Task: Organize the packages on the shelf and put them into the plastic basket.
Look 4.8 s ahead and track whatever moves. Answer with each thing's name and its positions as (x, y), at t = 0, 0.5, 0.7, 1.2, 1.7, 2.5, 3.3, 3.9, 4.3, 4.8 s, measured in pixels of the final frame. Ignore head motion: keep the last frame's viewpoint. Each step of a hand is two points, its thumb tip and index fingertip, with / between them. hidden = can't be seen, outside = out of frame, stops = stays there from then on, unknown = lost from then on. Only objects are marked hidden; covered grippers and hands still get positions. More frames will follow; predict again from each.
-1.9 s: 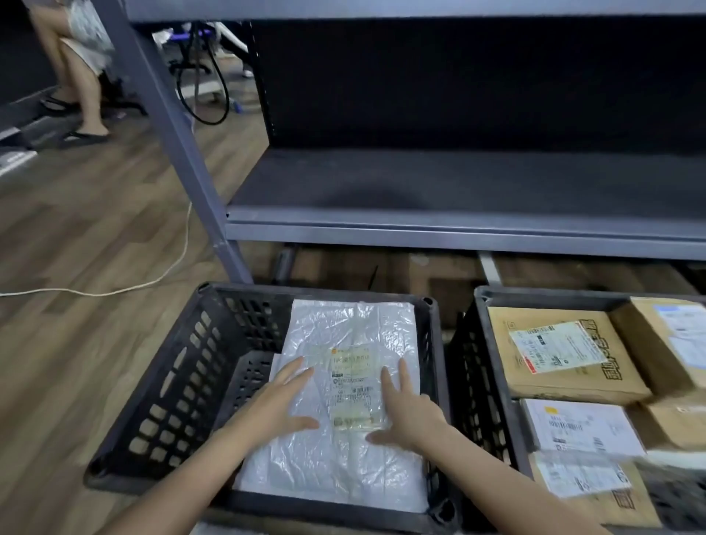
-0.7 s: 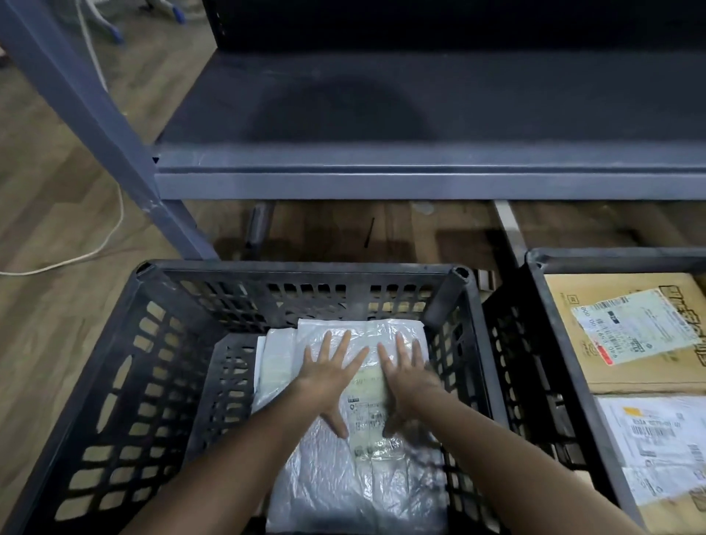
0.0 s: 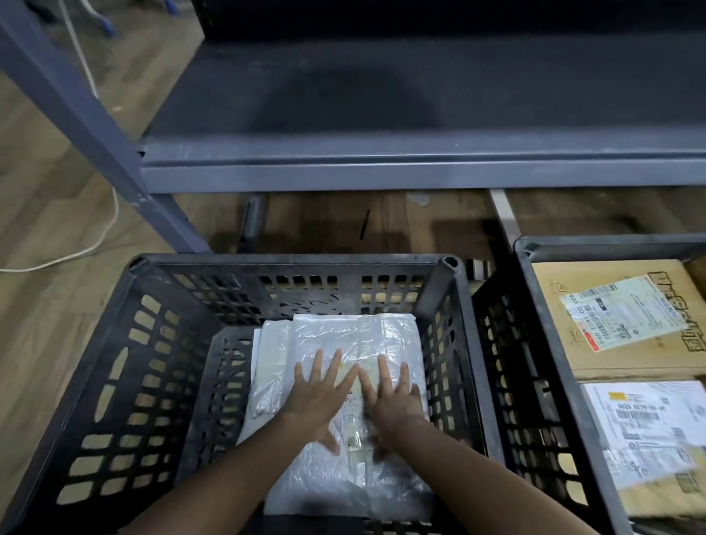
white plastic mailer with yellowish taped label: (353, 406) (354, 397) (358, 393) stops
left hand: (335, 447)/(355, 361) (327, 469)/(352, 381) (332, 450)/(351, 376) (284, 290)/(289, 261) unknown
right hand: (374, 434)/(364, 365) (372, 426)/(361, 383) (370, 453)/(366, 374) (392, 278)/(400, 257) unknown

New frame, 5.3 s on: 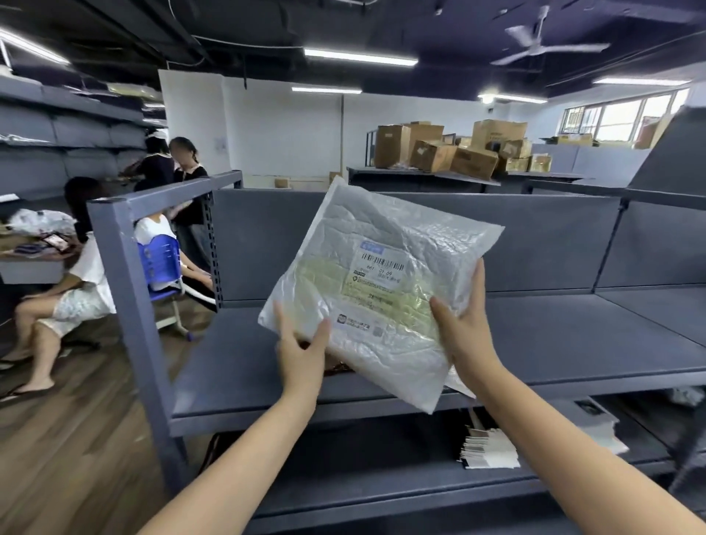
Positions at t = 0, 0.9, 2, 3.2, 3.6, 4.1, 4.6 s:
large white mailer with blue-marked label: (381, 292) (362, 427) outside outside outside outside outside
left hand: (327, 315)/(274, 292) (315, 395)/(294, 337) outside outside outside outside outside
right hand: (429, 296)/(477, 254) (407, 407)/(424, 355) outside outside outside outside outside

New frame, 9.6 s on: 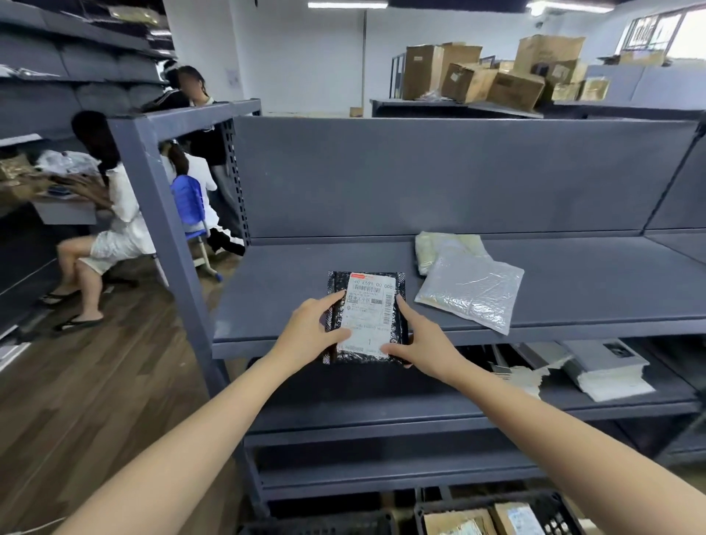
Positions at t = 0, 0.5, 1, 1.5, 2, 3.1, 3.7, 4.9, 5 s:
small black bubble mailer: (366, 317) (384, 414) (378, 533) outside outside outside outside outside outside
left hand: (350, 327)/(344, 285) (363, 428)/(355, 370) outside/(353, 488) outside outside outside outside (359, 430)/(356, 395) (372, 402)/(365, 367)
right hand: (382, 345)/(393, 288) (398, 448)/(410, 372) outside/(398, 485) outside outside outside outside (387, 442)/(385, 403) (403, 420)/(401, 379)

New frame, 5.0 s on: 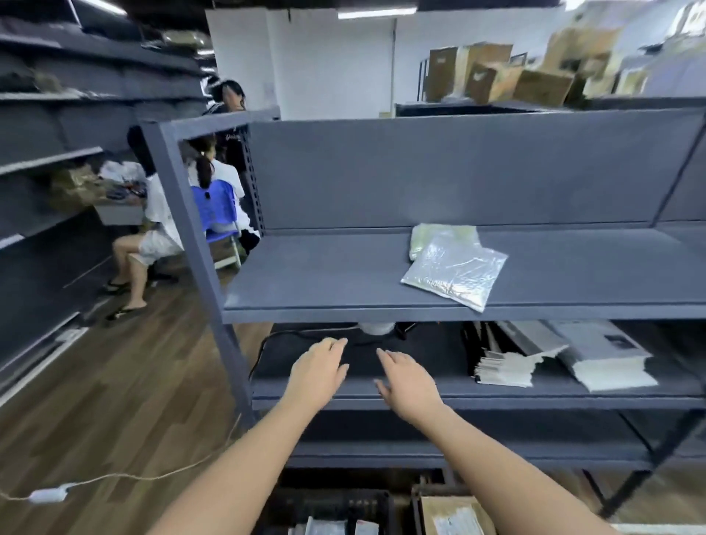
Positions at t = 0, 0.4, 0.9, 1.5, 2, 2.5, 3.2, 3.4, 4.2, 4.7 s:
small silvery-white bubble mailer: (456, 270) (456, 270) (456, 270) (456, 263) (468, 232) (465, 243) (419, 283) (411, 288) (435, 256) (429, 339)
left hand: (348, 357)/(346, 329) (394, 299)/(385, 264) (410, 266)/(407, 240) (422, 275)/(423, 255) (442, 245)/(461, 219) (439, 252)/(424, 219) (414, 263)/(442, 226) (417, 248)/(423, 223) (410, 276)/(396, 236) (396, 350)/(381, 296)
right hand: (375, 374)/(378, 342) (459, 323)/(467, 292) (461, 279)/(470, 251) (457, 284)/(457, 261) (465, 210)/(495, 184) (511, 238)/(511, 194) (459, 265)/(455, 212) (453, 270)/(430, 241) (466, 274)/(482, 236) (457, 356)/(471, 302)

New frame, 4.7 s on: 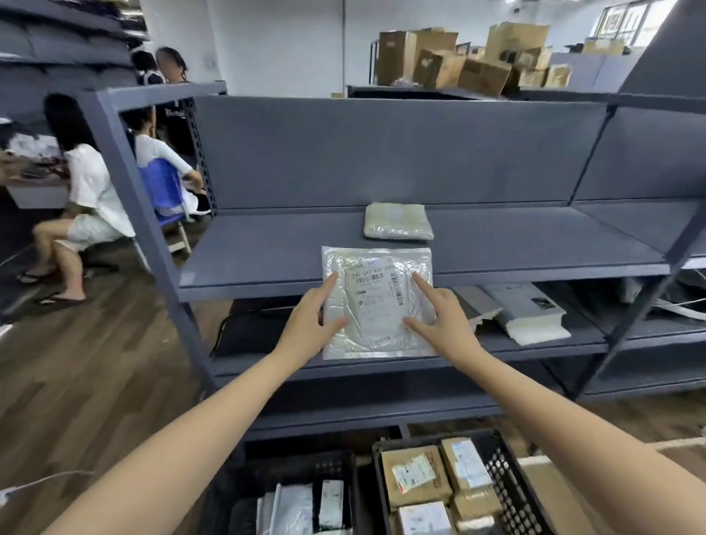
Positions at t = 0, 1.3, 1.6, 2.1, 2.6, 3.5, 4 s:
small silvery-white bubble mailer: (377, 302) outside outside outside outside outside outside
left hand: (349, 315)/(334, 267) outside/(291, 512) outside/(303, 529) outside outside outside/(317, 514) (310, 449)/(307, 428)
right hand: (402, 317)/(413, 269) outside/(321, 511) outside/(335, 527) outside/(330, 528) outside (329, 531)/(322, 501) (322, 451)/(324, 423)

